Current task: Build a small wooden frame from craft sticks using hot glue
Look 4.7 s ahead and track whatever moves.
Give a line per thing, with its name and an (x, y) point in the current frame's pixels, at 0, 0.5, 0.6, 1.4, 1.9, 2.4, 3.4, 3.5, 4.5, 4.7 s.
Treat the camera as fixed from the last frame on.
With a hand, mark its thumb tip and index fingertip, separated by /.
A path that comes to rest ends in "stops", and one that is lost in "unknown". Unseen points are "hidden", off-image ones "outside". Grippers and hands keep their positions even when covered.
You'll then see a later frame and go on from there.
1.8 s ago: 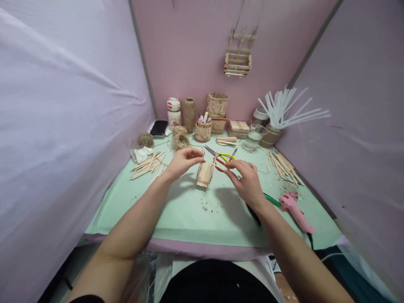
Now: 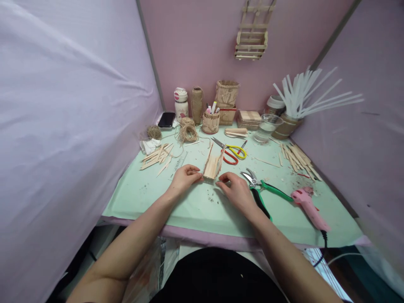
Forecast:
wooden craft-stick frame: (213, 165) (213, 165) (213, 165) (213, 165) (213, 163) (210, 162) (207, 159) stops
short wooden stick piece: (209, 179) (209, 178) (209, 178) (210, 177) (210, 177) (207, 176) (201, 171) (200, 171) hidden hidden
left hand: (205, 174)/(199, 171) (204, 174)/(202, 173) (203, 175)/(203, 173) (203, 175)/(205, 171) (206, 180)/(207, 151) (206, 178)/(208, 159) (207, 176)/(194, 161) (207, 174)/(195, 161) (203, 172)/(190, 158) (202, 172)/(190, 158)
right hand: (219, 181)/(220, 181) (217, 179)/(214, 180) (217, 178)/(214, 180) (218, 178)/(215, 178) (217, 178)/(217, 172) (214, 177)/(214, 172) (216, 160)/(217, 150) (216, 161)/(217, 151) (216, 164)/(216, 153) (216, 164)/(216, 153)

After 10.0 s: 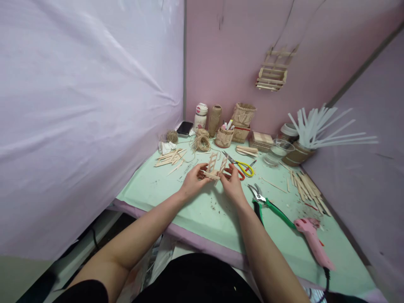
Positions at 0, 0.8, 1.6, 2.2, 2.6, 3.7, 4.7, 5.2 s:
short wooden stick piece: (212, 176) (217, 166) (216, 161) stops
left hand: (212, 179)/(209, 166) (213, 170)/(210, 164) (210, 161)/(213, 157) (212, 159)/(216, 160) (212, 159)/(216, 159) (212, 159)/(216, 159) (209, 157)/(210, 154) (211, 157)/(211, 155)
right hand: (219, 171)/(227, 162) (225, 170)/(223, 167) (225, 164)/(223, 161) stops

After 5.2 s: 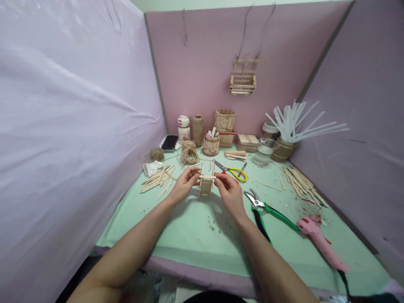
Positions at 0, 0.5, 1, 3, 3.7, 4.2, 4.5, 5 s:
wooden craft-stick frame: (206, 182) (202, 180) (194, 185) (205, 193) stops
short wooden stick piece: (207, 177) (202, 184) hidden hidden hidden hidden hidden hidden
left hand: (200, 173)/(200, 170) (199, 173)/(197, 170) (186, 181)/(189, 179) (198, 179)/(201, 172) (188, 174)/(188, 167) (162, 166)/(163, 161) (180, 175)/(183, 172) (192, 187)/(198, 177)
right hand: (216, 179)/(213, 176) (215, 185)/(209, 184) (225, 182)/(223, 177) (322, 281)/(294, 266) (264, 225)/(277, 201) (254, 218)/(267, 203) (246, 214)/(260, 197) (228, 181)/(231, 179)

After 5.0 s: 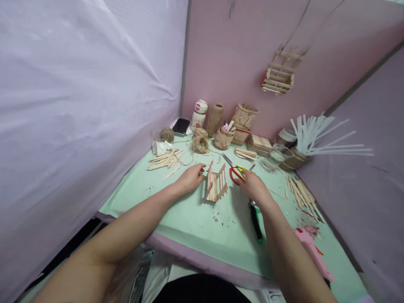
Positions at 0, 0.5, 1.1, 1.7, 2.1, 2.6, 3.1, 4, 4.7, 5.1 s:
green-handled pruning shears: (256, 212) (256, 212) (256, 212) (256, 212) (258, 209) (268, 213) (263, 265) (265, 265) (269, 277) (268, 280)
flat wooden craft stick: (171, 173) (171, 173) (171, 173) (173, 171) (175, 170) (176, 170) (238, 225) (248, 238) (248, 247) (249, 250)
left hand: (201, 175)/(207, 167) (196, 178)/(206, 164) (154, 143)/(155, 136) (172, 172)/(169, 172) (171, 175)/(170, 176) (182, 174)/(183, 171) (247, 231)/(245, 222) (256, 248)/(260, 239) (261, 260)/(262, 253) (261, 261)/(264, 257)
right hand: (237, 177)/(239, 176) (233, 171)/(237, 168) (238, 175)/(241, 177) (257, 200)/(267, 192) (250, 217)/(266, 205) (270, 232)/(264, 204) (279, 286)/(260, 255) (276, 276)/(266, 270) (278, 293)/(272, 295) outside/(271, 292)

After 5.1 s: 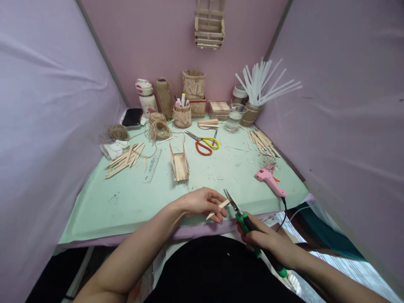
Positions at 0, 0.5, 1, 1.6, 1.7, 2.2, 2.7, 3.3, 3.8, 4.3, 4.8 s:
green-handled pruning shears: (243, 221) (246, 214) (244, 215) (243, 214) (242, 214) (213, 213) (228, 181) stops
flat wooden craft stick: (218, 209) (215, 183) (221, 182) (227, 195) (224, 192) (191, 188) (185, 188) (181, 181) (184, 179) stops
left hand: (228, 213)/(232, 207) (222, 180)/(216, 180) (220, 178)/(211, 185) (231, 188)/(223, 191) (231, 192)/(223, 191) (182, 187)/(187, 195) (176, 188)/(179, 188) (174, 184)/(173, 177) (178, 181)/(178, 177) stops
right hand: (245, 235)/(242, 230) (249, 227)/(239, 218) (246, 230)/(238, 219) (244, 227)/(238, 221) (243, 226)/(238, 220) (215, 228)/(208, 215) (215, 184)/(219, 169) (195, 178)/(193, 181) (195, 176)/(193, 177) (194, 177)/(192, 175) (193, 177)/(192, 179)

